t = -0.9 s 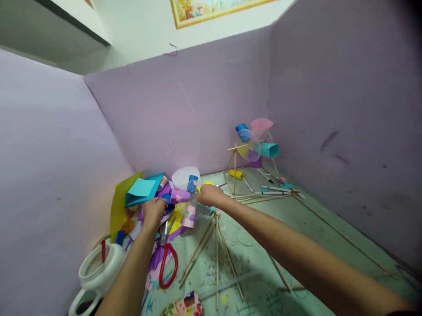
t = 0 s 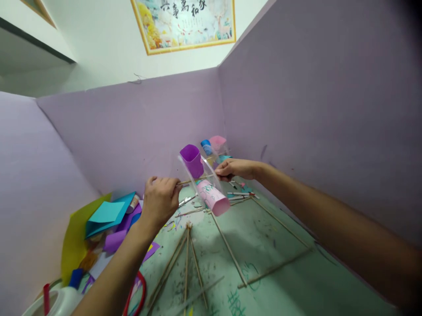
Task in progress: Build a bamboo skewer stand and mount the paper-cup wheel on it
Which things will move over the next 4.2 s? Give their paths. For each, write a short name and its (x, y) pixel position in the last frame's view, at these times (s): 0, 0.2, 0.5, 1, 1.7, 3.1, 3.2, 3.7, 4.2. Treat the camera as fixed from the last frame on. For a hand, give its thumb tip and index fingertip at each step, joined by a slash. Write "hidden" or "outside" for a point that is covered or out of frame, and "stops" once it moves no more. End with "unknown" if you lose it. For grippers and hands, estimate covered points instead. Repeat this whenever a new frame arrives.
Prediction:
paper-cup wheel with skewer axle: (203, 179) (209, 175) (212, 175) (216, 177) (217, 180) (219, 179) (225, 184) (227, 183) (191, 183)
left hand: (180, 187)/(182, 189) (187, 185)/(189, 188) (193, 183)/(190, 193) (196, 187)/(194, 197) (197, 187)/(193, 200) (207, 197)/(205, 206) (212, 199)/(210, 209) (215, 198)/(213, 209) (179, 202)/(179, 211)
right hand: (214, 175)/(222, 181) (224, 171)/(228, 176) (233, 167)/(233, 172) (234, 169)/(239, 176) (235, 167)/(245, 176) (285, 214)/(280, 215) (295, 197)/(289, 196) (271, 205)/(266, 206) (197, 239)/(197, 243)

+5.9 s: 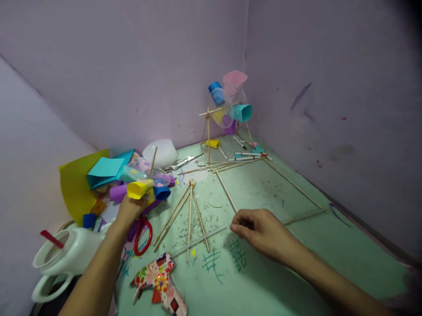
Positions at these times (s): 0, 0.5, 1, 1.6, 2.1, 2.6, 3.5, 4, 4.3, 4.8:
crossed bamboo skewer pair: (196, 203) (196, 203) (196, 203) (202, 174) (220, 168) (239, 163) (334, 132) (355, 173) (310, 196) (308, 195)
square bamboo skewer base frame: (270, 193) (270, 193) (270, 193) (270, 193) (270, 193) (270, 193) (270, 193) (270, 193) (263, 191) (256, 195)
right hand: (233, 226)/(233, 231) (234, 229)/(235, 235) (235, 235)/(235, 241) (229, 163)/(223, 161) (223, 170)/(217, 170) (243, 160)/(239, 165) (318, 126)/(317, 126) (321, 153)/(330, 171) (292, 182)/(291, 183) (288, 180)/(288, 183)

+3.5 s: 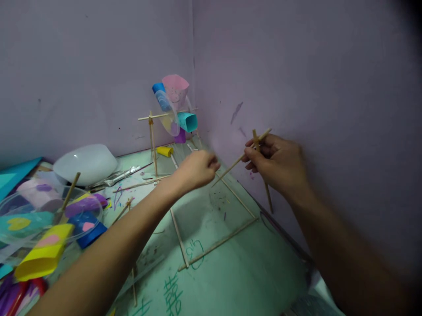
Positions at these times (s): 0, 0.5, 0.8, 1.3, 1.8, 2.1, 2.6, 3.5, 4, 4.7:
crossed bamboo skewer pair: (257, 154) (273, 191) (247, 207) (246, 207) (255, 198) (251, 198) (240, 207) (246, 210) (277, 199) (249, 164)
square bamboo skewer base frame: (206, 213) (206, 213) (203, 214) (194, 220) (198, 218) (195, 215) (193, 222) (203, 211) (202, 212) (206, 217)
left hand: (219, 170)/(218, 171) (176, 211)/(167, 220) (171, 211)/(167, 223) (164, 209)/(157, 222) (193, 180)/(191, 176) (189, 175)/(186, 171) (190, 171)/(187, 167) (179, 185)/(174, 186) (199, 287)/(210, 263) (230, 200)/(230, 194)
right hand: (245, 147)/(245, 147) (249, 171)/(257, 189) (233, 194)/(234, 195) (230, 193)/(231, 196) (238, 193)/(239, 201) (236, 194)/(239, 200) (234, 204)/(234, 208) (239, 200)/(236, 202) (261, 170)/(259, 189) (247, 133)/(243, 155)

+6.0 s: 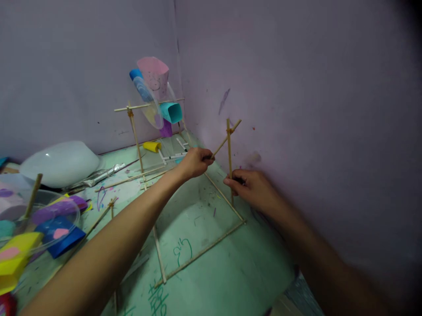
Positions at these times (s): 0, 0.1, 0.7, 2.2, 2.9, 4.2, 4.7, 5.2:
left hand: (211, 161)/(213, 165) (212, 161)/(214, 165) (213, 161)/(214, 165) (211, 165)/(215, 165) (184, 158)/(188, 155) unknown

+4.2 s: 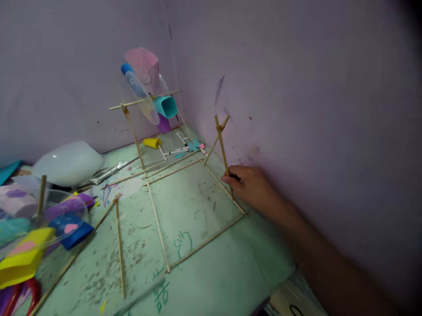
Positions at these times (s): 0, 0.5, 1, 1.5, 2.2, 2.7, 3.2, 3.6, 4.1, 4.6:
crossed bamboo skewer pair: (222, 147) (219, 149) (220, 146) (221, 145) (219, 141) (218, 141) (218, 139) (217, 139) (218, 141) (223, 142)
floral-patterned hot glue gun: hidden hidden (180, 225) (207, 211) (209, 210) (210, 207) stops
right hand: (223, 178)/(231, 186) (224, 176)/(228, 185) (224, 176)/(230, 184) (224, 176)/(230, 183) (225, 173)/(229, 180) (225, 172)/(227, 177) (225, 172)/(225, 176) (225, 172)/(225, 176) (226, 174)/(227, 177) (228, 175)/(231, 183)

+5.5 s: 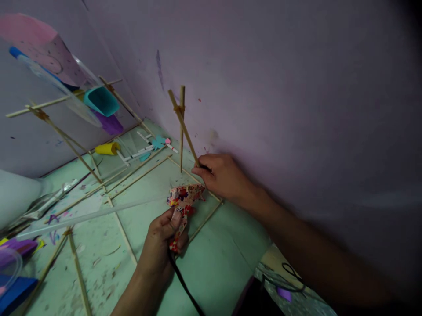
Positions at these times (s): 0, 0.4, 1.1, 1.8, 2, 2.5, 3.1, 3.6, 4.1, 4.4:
crossed bamboo skewer pair: (186, 133) (187, 136) (196, 130) (201, 131) (201, 133) (199, 136) (192, 142) (182, 142) stops
floral-patterned hot glue gun: (183, 203) (176, 205) (159, 216) (157, 222) stops
left hand: (185, 211)/(189, 214) (176, 215)/(181, 220) (159, 237)/(159, 235) (192, 245)/(205, 240) (192, 246)/(205, 240) (192, 245)/(204, 239) (182, 156)/(182, 159) (171, 150)/(172, 157) stops
right hand: (194, 169)/(200, 177) (194, 171)/(201, 178) (197, 171)/(201, 178) (195, 174)/(200, 181) (195, 176)/(200, 182) (194, 177)/(200, 184) (192, 177)/(199, 186) (189, 176)/(193, 184) (190, 176)/(192, 182) (187, 170)/(194, 182)

